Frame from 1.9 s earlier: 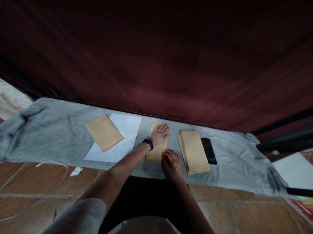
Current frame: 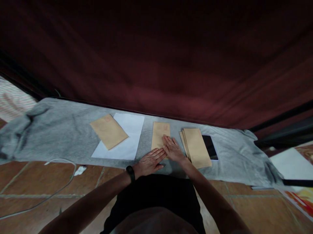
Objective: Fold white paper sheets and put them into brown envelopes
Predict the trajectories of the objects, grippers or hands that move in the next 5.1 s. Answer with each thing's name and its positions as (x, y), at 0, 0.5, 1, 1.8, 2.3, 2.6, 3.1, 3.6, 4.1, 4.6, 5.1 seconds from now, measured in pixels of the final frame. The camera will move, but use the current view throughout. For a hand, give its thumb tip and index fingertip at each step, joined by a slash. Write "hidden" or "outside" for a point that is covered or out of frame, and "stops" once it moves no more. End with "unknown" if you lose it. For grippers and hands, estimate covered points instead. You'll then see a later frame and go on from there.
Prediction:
brown envelope: (161, 140) (161, 141) (161, 141) (162, 140) (161, 140) (162, 139) (162, 140) (162, 139) (166, 136) (158, 146) (158, 145)
left hand: (163, 167)/(167, 155) (163, 160)/(166, 150) (163, 139)/(163, 130) (157, 156)/(162, 152) (156, 158)/(161, 152) (153, 162)/(158, 155) (156, 165)/(158, 156) (155, 154)/(154, 145) (168, 150)/(168, 142) (165, 153)/(167, 145) (160, 143)/(162, 136)
right hand: (164, 147)/(162, 138) (166, 164)/(165, 152) (166, 163)/(165, 151) (169, 156)/(165, 151) (161, 165)/(160, 155) (167, 165)/(166, 155) (167, 165)/(166, 155) (164, 160)/(165, 154) (170, 152)/(165, 156) (168, 156)/(165, 159) (164, 159)/(166, 150)

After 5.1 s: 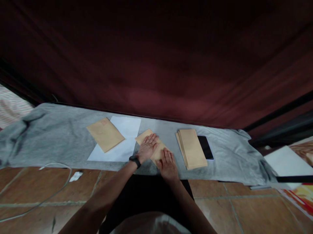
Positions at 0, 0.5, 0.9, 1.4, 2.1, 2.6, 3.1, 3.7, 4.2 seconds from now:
brown envelope: (154, 147) (154, 148) (153, 147) (155, 146) (191, 148) stops
brown envelope: (106, 135) (106, 135) (106, 135) (106, 135) (106, 135) (106, 135) (105, 134) (133, 136) (99, 127)
left hand: (156, 145)/(159, 137) (155, 142)/(156, 134) (163, 158)/(166, 149) (170, 178)/(173, 167) (150, 170)/(154, 159) (130, 154)/(126, 144) (118, 147)/(118, 142) (138, 149)/(141, 146) (95, 138)/(98, 137)
right hand: (160, 160)/(162, 151) (159, 162)/(164, 152) (171, 160)/(167, 150) (171, 151)/(168, 150) (204, 156)/(202, 155) (194, 154)/(195, 149) (167, 164)/(166, 156) (165, 155)/(162, 150) (129, 149)/(131, 150)

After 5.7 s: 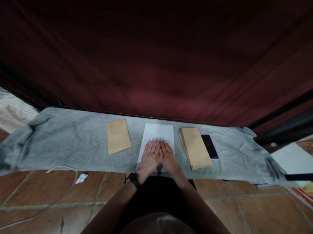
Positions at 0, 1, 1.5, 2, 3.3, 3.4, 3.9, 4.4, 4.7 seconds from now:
white paper sheet: (157, 146) (159, 148) (156, 161) (157, 150) stops
left hand: (156, 153)/(158, 144) (142, 171)/(148, 162) (139, 182)/(143, 179) (140, 156)/(139, 160) (141, 154)/(141, 149) (145, 154)/(146, 147) (155, 161)/(156, 150) stops
right hand: (163, 151)/(162, 143) (171, 157)/(172, 148) (181, 180)/(170, 172) (176, 153)/(173, 153) (162, 152)/(161, 144) (157, 155)/(157, 146) (160, 157)/(162, 147) (169, 158)/(171, 148) (160, 156)/(161, 146)

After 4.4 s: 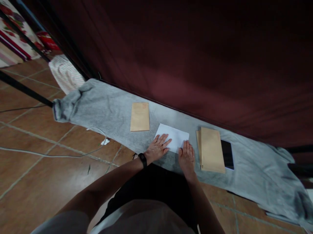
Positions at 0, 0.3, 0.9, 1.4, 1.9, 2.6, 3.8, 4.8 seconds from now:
left hand: (168, 149)/(172, 140) (167, 148)/(171, 140) (178, 141)/(179, 134) (167, 136)/(169, 127) (167, 136)/(169, 128) (176, 144)/(178, 136) (159, 138)/(158, 130) (159, 138)/(159, 131)
right hand: (182, 150)/(186, 142) (174, 146)/(176, 137) (176, 148)/(176, 139) (183, 146)/(188, 139) (173, 137)/(176, 131) (182, 141)/(187, 134) (172, 152)/(178, 144) (177, 155)/(182, 146)

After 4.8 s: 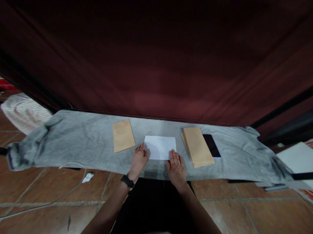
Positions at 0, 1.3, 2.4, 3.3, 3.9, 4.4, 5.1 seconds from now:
left hand: (146, 151)/(145, 144) (148, 150)/(148, 140) (153, 150)/(150, 141) (153, 151)/(151, 142) (152, 153)/(150, 143) (152, 152)/(151, 143) (155, 149)/(153, 140)
right hand: (168, 162)/(170, 152) (178, 155)/(177, 150) (168, 152)/(170, 144) (168, 153)/(170, 144) (162, 159)/(165, 150) (170, 159)/(172, 149) (172, 156)/(175, 148)

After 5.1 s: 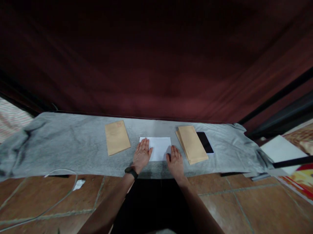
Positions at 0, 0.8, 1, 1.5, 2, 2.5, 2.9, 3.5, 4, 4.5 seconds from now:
left hand: (151, 149)/(149, 140) (149, 160)/(149, 150) (144, 160)/(143, 150) (155, 152)/(156, 143) (150, 149)/(148, 140) (149, 154)/(148, 144) (150, 160)/(148, 151) (160, 147)/(159, 139) (151, 147)/(148, 139) (149, 149)/(146, 140)
right hand: (168, 155)/(171, 147) (161, 160)/(162, 150) (167, 159)/(168, 150) (158, 151)/(157, 144) (164, 149)/(167, 141) (167, 152)/(169, 144) (165, 160)/(167, 150) (166, 160)/(168, 150) (166, 160)/(168, 150) (171, 151)/(172, 147)

